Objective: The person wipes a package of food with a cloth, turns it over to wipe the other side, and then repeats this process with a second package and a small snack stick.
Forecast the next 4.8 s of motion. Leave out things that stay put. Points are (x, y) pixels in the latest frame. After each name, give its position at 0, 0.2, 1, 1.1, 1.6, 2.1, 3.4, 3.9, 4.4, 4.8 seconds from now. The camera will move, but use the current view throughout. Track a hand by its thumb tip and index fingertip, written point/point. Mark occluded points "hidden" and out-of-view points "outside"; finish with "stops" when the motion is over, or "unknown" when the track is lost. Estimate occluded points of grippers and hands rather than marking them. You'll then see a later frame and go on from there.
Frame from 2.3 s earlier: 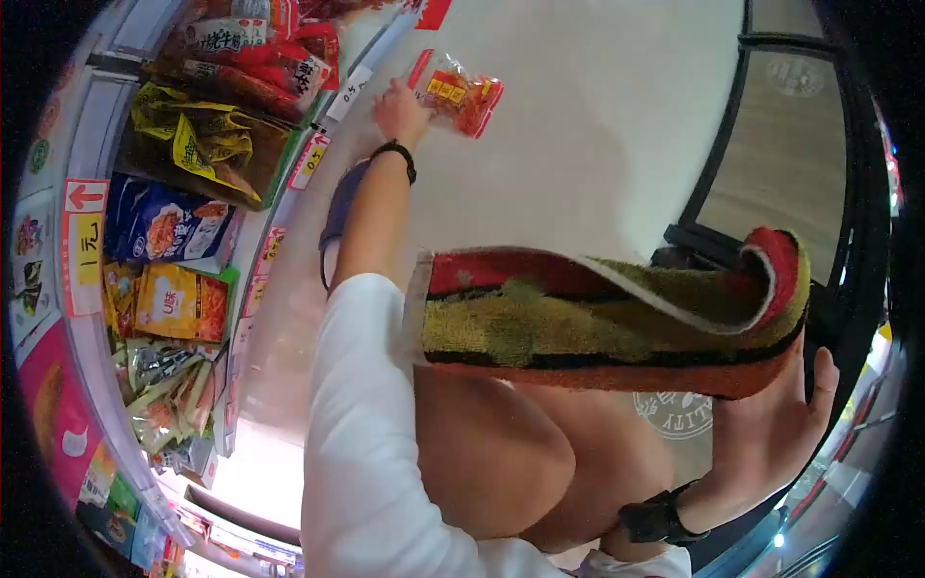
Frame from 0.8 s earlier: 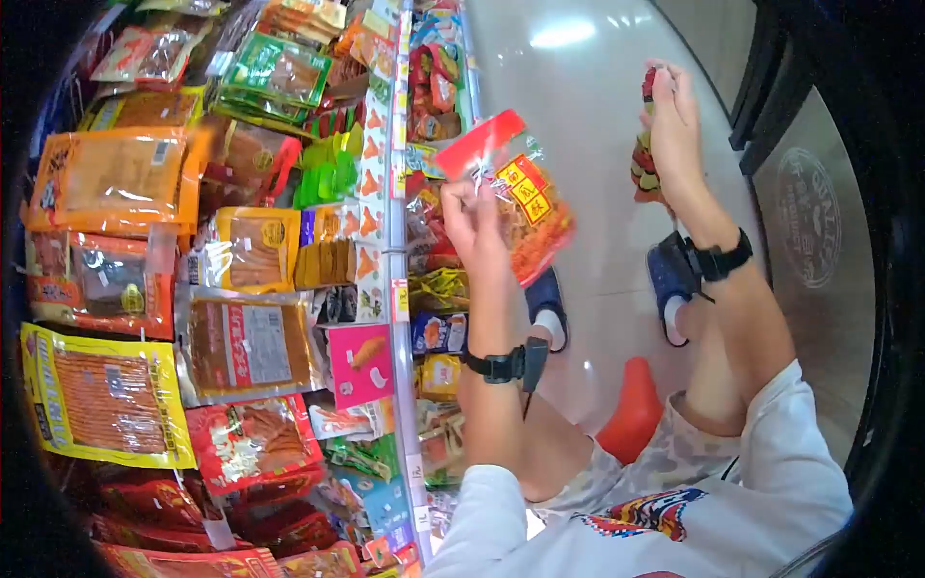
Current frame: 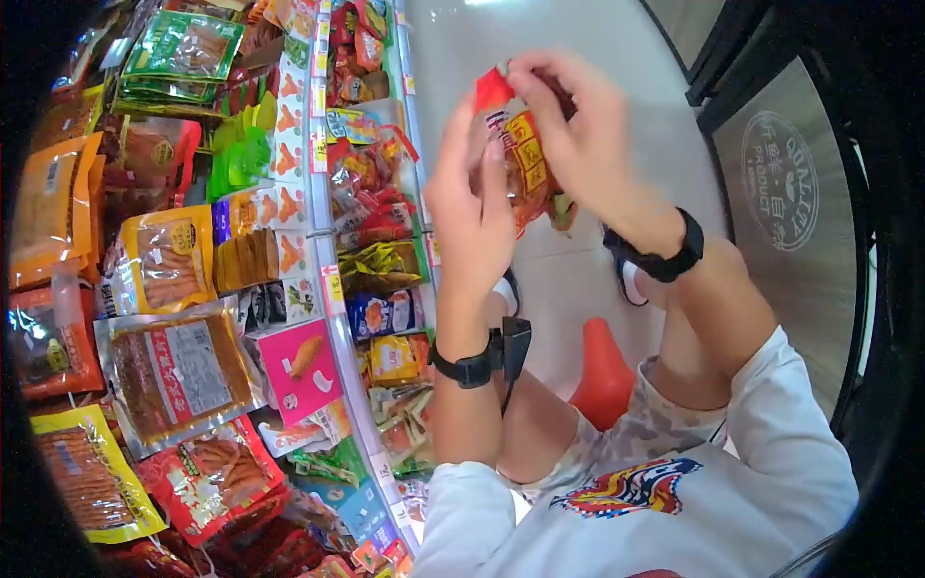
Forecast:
red and clear snack bag with yellow label: (517, 156) (517, 169) (513, 176) (507, 177) (493, 179) (484, 199) (475, 184) (455, 185) (417, 182) (398, 175)
green and red striped cloth: (561, 159) (546, 134) (554, 112) (539, 120) (572, 175) (556, 192) (555, 189) (561, 188) (527, 199) (486, 216)
left hand: (497, 143)/(465, 96) (503, 142)/(476, 90) (482, 149)/(454, 105) (475, 153)/(449, 112) (450, 157)/(428, 123) (442, 166)/(420, 129) (397, 156)/(418, 155) (362, 170)/(381, 157) (339, 189)/(356, 194) (337, 192)/(353, 178)
right hand: (515, 94)/(510, 83) (511, 109)/(507, 102) (512, 89)/(509, 90) (502, 95)/(499, 93) (517, 76)/(518, 77) (496, 103)/(497, 102) (497, 131)/(493, 125) (503, 121)/(496, 116) (479, 167)/(472, 159) (455, 225)/(448, 220)

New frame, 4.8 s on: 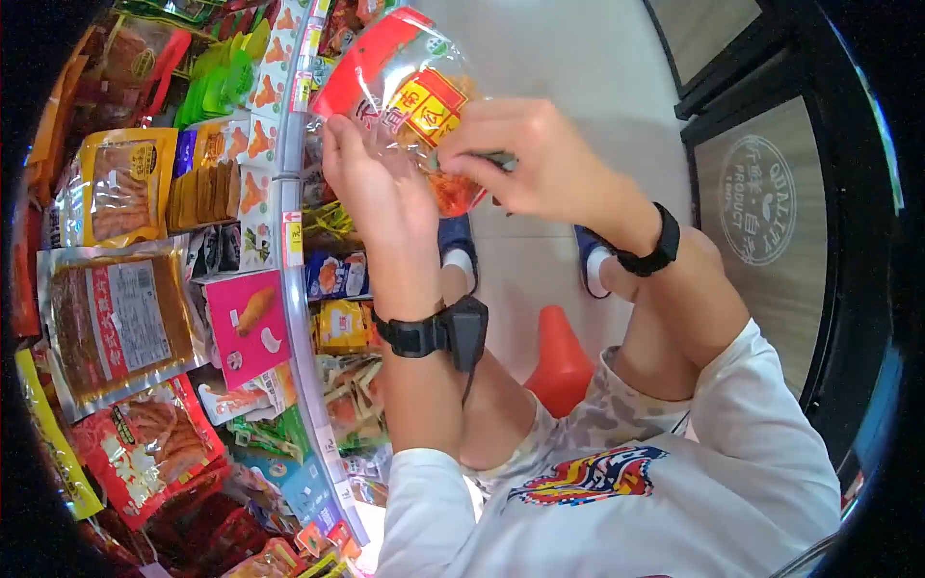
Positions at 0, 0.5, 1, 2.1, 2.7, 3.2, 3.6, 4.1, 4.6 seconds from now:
red and clear snack bag with yellow label: (408, 104) (382, 115) (361, 234) (422, 157) (481, 85) (350, 158) (337, 114) (340, 124) (340, 124)
green and red striped cloth: (499, 162) (541, 164) (545, 161) (515, 188) (544, 185) (564, 170) (564, 148) (574, 109) (516, 132)
left hand: (332, 114)/(353, 103) (315, 130)/(318, 104) (360, 115)/(368, 142) (312, 136)/(341, 113) (462, 117)/(451, 104) (367, 189)/(344, 176) (347, 134)/(330, 129) (399, 159)/(381, 146) (521, 159)/(498, 126)
right hand: (464, 165)/(456, 159) (512, 91)/(508, 84) (454, 257)/(444, 253) (483, 201)/(501, 177) (511, 91)/(528, 121) (516, 103)/(533, 127) (514, 73)/(527, 103) (539, 63)/(546, 90) (564, 51)/(545, 19)

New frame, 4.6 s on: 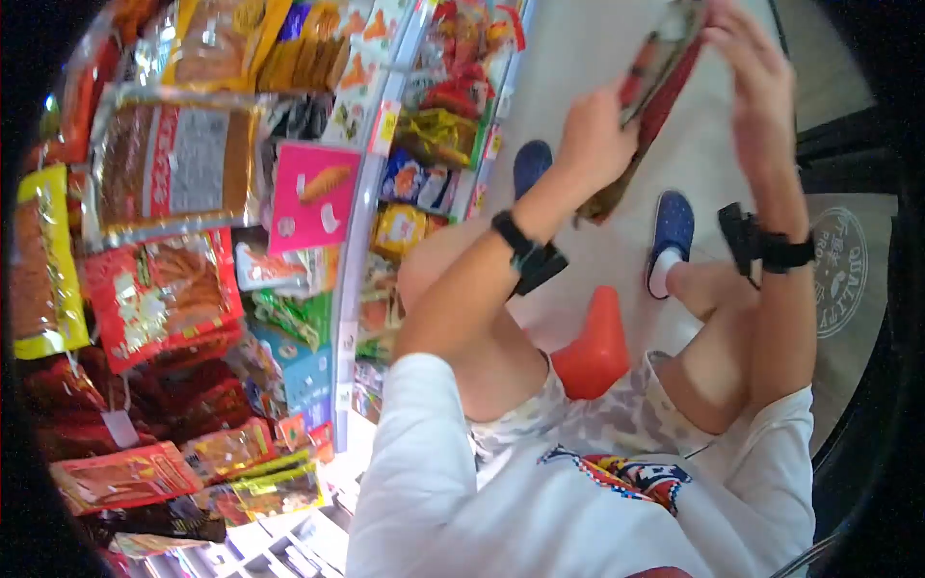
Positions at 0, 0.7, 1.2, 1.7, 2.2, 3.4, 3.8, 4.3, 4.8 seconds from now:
green and red striped cloth: (650, 94) (671, 18) (697, 67) (796, 40) outside (677, 66) (718, 86) (677, 84) outside
left hand: (643, 124)/(630, 85) outside (524, 2)/(558, 7) (518, 10)/(534, 20) (437, 16)/(453, 13) (431, 28)/(444, 21) (440, 26)/(458, 22) stops
right hand: (720, 36)/(706, 2) (672, 40)/(635, 35) (729, 56)/(694, 45) (780, 22)/outside (681, 39)/outside (720, 30)/outside (728, 102)/(730, 91) (745, 66)/(722, 61) (727, 40)/outside

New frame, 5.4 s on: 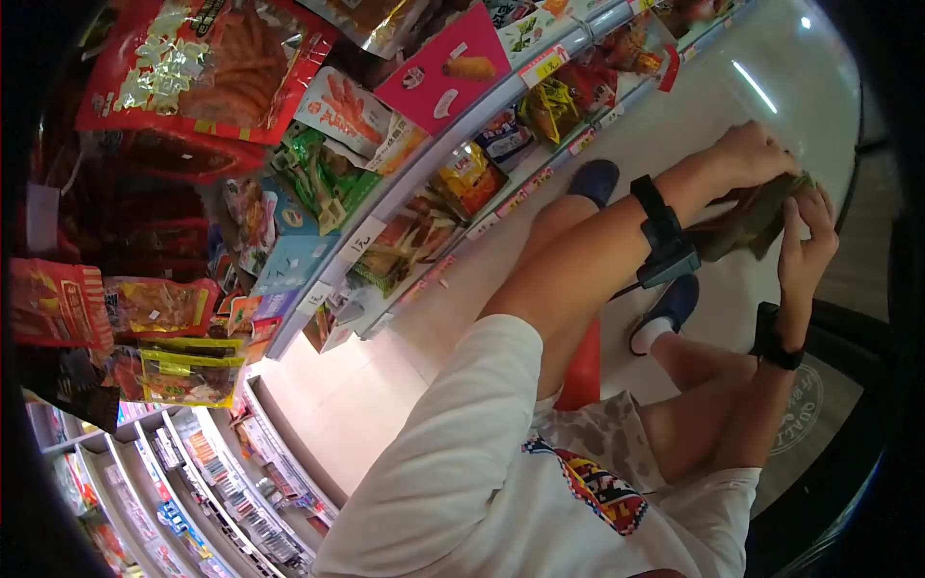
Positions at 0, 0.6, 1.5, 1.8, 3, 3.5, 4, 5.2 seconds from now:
green and red striped cloth: (754, 217) (759, 160) (781, 242) (773, 246) (746, 236) (768, 250) (774, 264) (808, 217)
left hand: (790, 175)/(777, 162) (777, 126)/(772, 136) (826, 228)/(817, 201) (832, 218)/(815, 199) (825, 145)/(821, 159) (810, 181)/(803, 181) (802, 197)/(801, 192) (820, 490)/(847, 470)
right hand: (795, 201)/(796, 200) (841, 235)/(858, 179) (832, 247)/(842, 179) (820, 248)/(841, 219) (829, 193)/(815, 167) (843, 211)/(819, 200) (841, 217)/(815, 206) (829, 189)/(817, 184)

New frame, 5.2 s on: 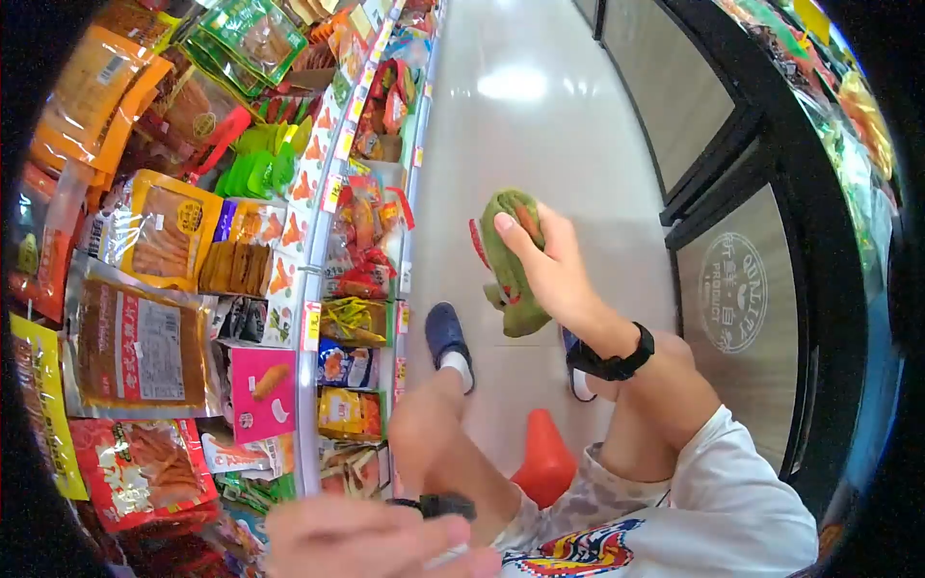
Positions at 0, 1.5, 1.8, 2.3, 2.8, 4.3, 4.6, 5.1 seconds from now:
green and red striped cloth: (512, 263) (583, 146) (717, 305) (677, 215) (684, 232) (574, 10) outside outside
red plastic stool: (543, 461) (546, 384) (549, 386) (555, 292) (547, 285) (551, 233) stops
left hand: outside (501, 422)/(510, 414) (488, 425)/(495, 419) (512, 314)/(519, 313) (479, 326)/(485, 323) (322, 63)/(323, 58) (309, 83)/(311, 87) (343, 48)/(343, 51)
right hand: (504, 218)/(500, 221) (622, 64)/(605, 53) (759, 268)/(740, 255) (694, 181)/(687, 187) (701, 196)/(697, 203) outside outside outside

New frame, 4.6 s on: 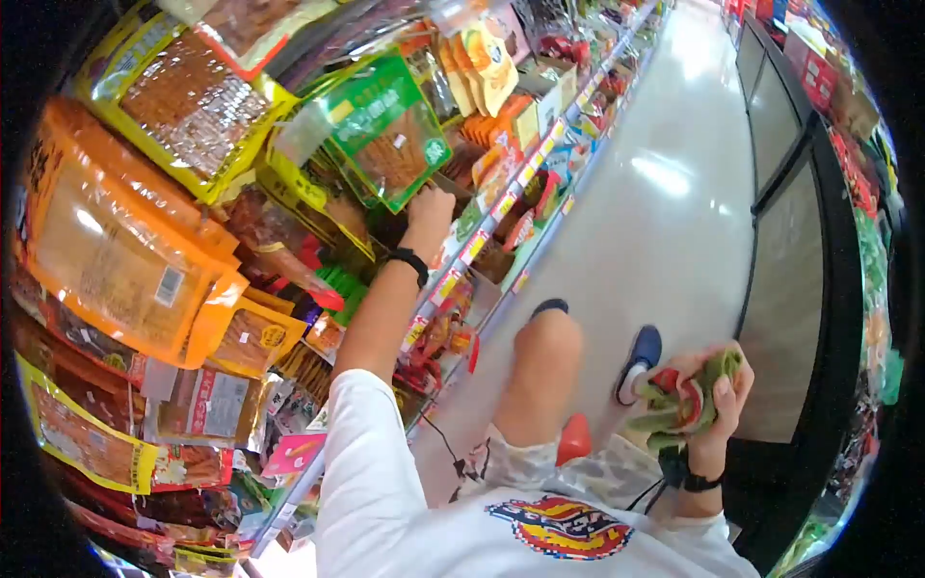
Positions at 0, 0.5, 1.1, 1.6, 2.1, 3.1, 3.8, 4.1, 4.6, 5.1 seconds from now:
green and red striped cloth: (689, 400) (681, 364) (676, 230) (671, 258) (662, 263) (684, 247) (676, 256) (674, 239) (693, 234) (665, 236)
snack stick in purple-ended wrapper: hidden hidden (624, 190) (612, 201) (609, 205) (648, 203) (654, 178) (665, 181) (678, 201) (646, 208)
left hand: (438, 205)/(438, 208) (480, 211)/(479, 213) (628, 177)/(629, 176) (595, 177)/(609, 161) (596, 202)/(609, 172) (625, 202)/(627, 196) (625, 190)/(623, 188) (643, 195)/(639, 193) (668, 245)/(666, 229) (643, 202)/(639, 195)
right hand: (722, 374)/(707, 350) (704, 337)/(687, 327) (708, 197)/(689, 195) (706, 224)/(691, 221) (691, 222)/(678, 223) (698, 210)/(701, 211) (694, 214)/(689, 221) (687, 205)/(679, 207) (687, 209)/(685, 204) (651, 222)/(656, 217)

